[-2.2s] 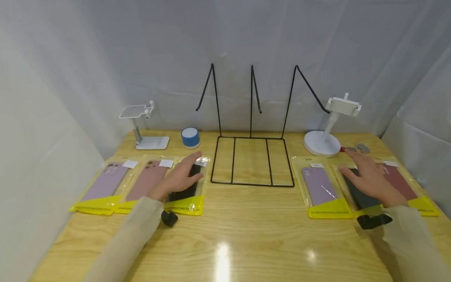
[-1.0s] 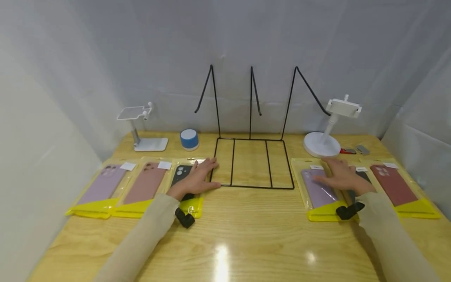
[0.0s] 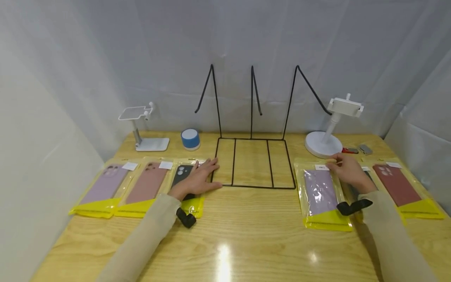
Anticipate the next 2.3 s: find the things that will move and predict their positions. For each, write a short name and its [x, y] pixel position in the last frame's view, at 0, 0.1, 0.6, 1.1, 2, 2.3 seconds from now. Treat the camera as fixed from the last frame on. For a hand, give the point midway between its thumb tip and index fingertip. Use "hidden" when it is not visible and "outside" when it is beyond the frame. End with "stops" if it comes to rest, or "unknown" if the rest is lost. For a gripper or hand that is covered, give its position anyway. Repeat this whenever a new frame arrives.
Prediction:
purple phone case in yellow pouch: [321, 193] [322, 193] [324, 186] [326, 170] [331, 154] [328, 147]
right hand: [318, 161] [318, 160] [324, 150] [333, 135] [339, 114] [331, 106]

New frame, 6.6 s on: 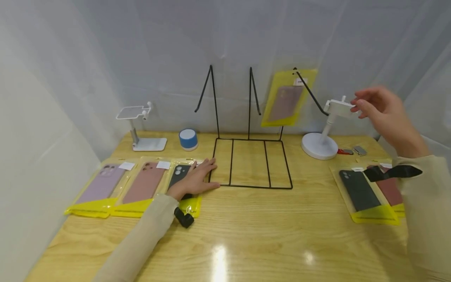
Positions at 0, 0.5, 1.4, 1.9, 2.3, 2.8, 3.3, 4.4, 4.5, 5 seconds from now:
black phone case in yellow pouch: [361, 191] [361, 191] [361, 191] [359, 190] [357, 190] [348, 193] [348, 193] [349, 194] [348, 193] [340, 188]
right hand: [344, 100] [360, 129] [355, 164] [347, 170] [342, 175] [342, 167] [337, 161] [338, 159] [340, 158] [337, 152]

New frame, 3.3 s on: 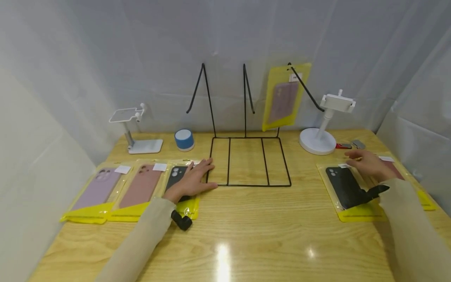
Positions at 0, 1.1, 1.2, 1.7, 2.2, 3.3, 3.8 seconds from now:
black phone case in yellow pouch: [347, 189] [347, 190] [347, 190] [338, 186] [315, 189] [264, 179] [265, 149]
right hand: [336, 157] [336, 155] [338, 154] [334, 148] [313, 154] [266, 141] [263, 112]

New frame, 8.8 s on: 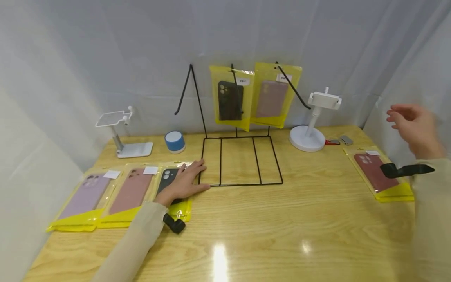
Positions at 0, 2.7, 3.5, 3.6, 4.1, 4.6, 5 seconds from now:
red phone case in yellow pouch: [377, 173] [359, 182] [332, 179] [327, 179] [300, 177] [263, 178] [243, 178]
right hand: [377, 109] [342, 161] [319, 153] [315, 154] [295, 156] [265, 158] [248, 157]

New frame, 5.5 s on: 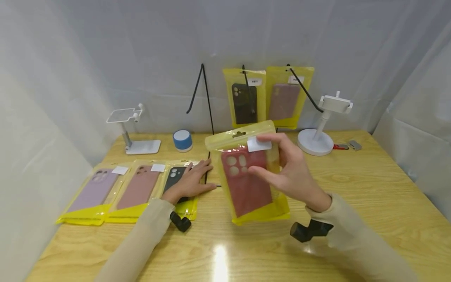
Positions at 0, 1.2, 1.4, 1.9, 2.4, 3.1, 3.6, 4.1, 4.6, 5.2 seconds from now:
red phone case in yellow pouch: [247, 175] [236, 166] [234, 163] [216, 156] [216, 155] stops
right hand: [248, 155] [238, 144] [235, 141] [218, 132] [217, 131] [219, 131] stops

